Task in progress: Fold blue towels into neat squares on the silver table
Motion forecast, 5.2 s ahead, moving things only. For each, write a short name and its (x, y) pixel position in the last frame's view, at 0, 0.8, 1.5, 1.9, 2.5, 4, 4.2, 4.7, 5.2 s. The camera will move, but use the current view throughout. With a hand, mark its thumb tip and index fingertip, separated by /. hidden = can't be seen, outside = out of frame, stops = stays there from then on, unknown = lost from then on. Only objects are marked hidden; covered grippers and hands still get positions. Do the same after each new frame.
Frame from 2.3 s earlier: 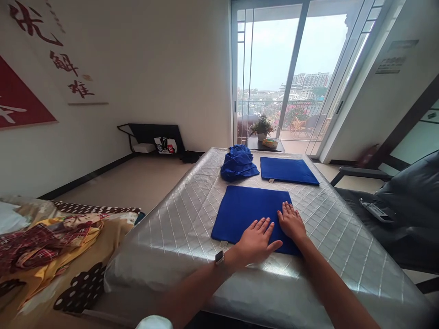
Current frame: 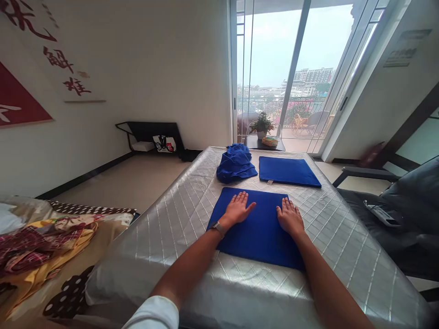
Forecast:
left hand: (254, 204)/(248, 195) (235, 199)/(228, 191) (237, 196)/(226, 190) (284, 204)/(278, 196) (238, 195)/(231, 187) (238, 195)/(230, 187) (240, 194)/(231, 187) (291, 209)/(287, 199) (251, 201)/(247, 192)

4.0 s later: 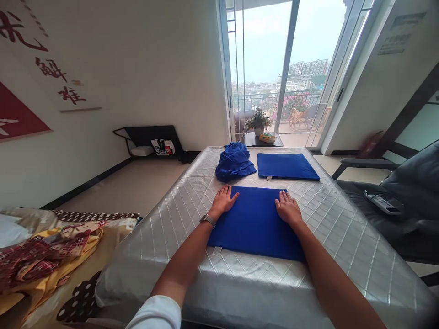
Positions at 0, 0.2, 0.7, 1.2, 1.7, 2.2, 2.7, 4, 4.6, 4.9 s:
left hand: (238, 194)/(230, 186) (240, 192)/(230, 186) (290, 203)/(286, 194) (250, 198)/(246, 190) (243, 197)/(236, 189) (243, 197)/(236, 189) (269, 213)/(265, 198) (233, 203)/(226, 194) (250, 202)/(243, 192) (284, 198)/(279, 191)

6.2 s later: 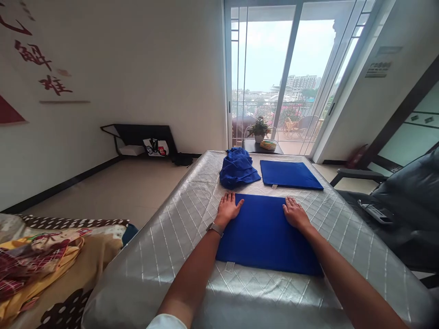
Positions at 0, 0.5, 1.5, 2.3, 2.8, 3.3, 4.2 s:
left hand: (243, 200)/(232, 193) (241, 200)/(232, 193) (277, 205)/(269, 196) (242, 204)/(233, 196) (242, 204)/(232, 196) (298, 227)/(290, 213) unknown
right hand: (284, 205)/(286, 197) (283, 211)/(286, 202) (284, 210)/(286, 202) (285, 209)/(287, 201) (287, 221)/(290, 211) (288, 223)/(288, 211) (291, 224)/(292, 213)

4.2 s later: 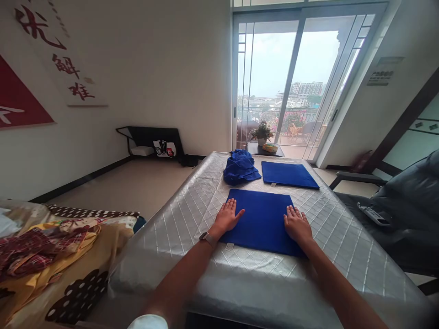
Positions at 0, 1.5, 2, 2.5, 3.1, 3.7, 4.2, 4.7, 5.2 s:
right hand: (286, 217)/(288, 208) (287, 226)/(288, 215) (288, 241)/(289, 227) (289, 242)/(288, 228) (288, 242)/(290, 228) (278, 220)/(280, 210) (284, 221)/(285, 211) unknown

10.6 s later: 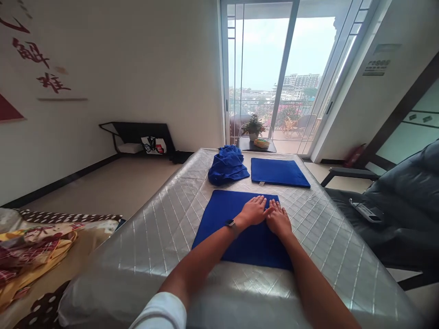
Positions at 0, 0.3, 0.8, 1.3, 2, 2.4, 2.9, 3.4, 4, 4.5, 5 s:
left hand: (272, 211)/(268, 201) (266, 205)/(260, 196) (227, 202)/(219, 194) (227, 201)/(219, 193) (278, 225)/(272, 213) (230, 220)/(225, 207) (221, 221)/(214, 207) (266, 242)/(261, 222) (221, 244)/(218, 223) (218, 245)/(213, 224) (230, 242)/(224, 221)
right hand: (268, 212)/(269, 202) (266, 211)/(270, 202) (266, 209)/(271, 201) (268, 222)/(273, 211) (272, 227)/(272, 214) (270, 224)/(273, 213) (272, 239)/(276, 224) (273, 245)/(276, 230) (272, 245)/(277, 229) (272, 239)/(275, 224) (271, 224)/(276, 213)

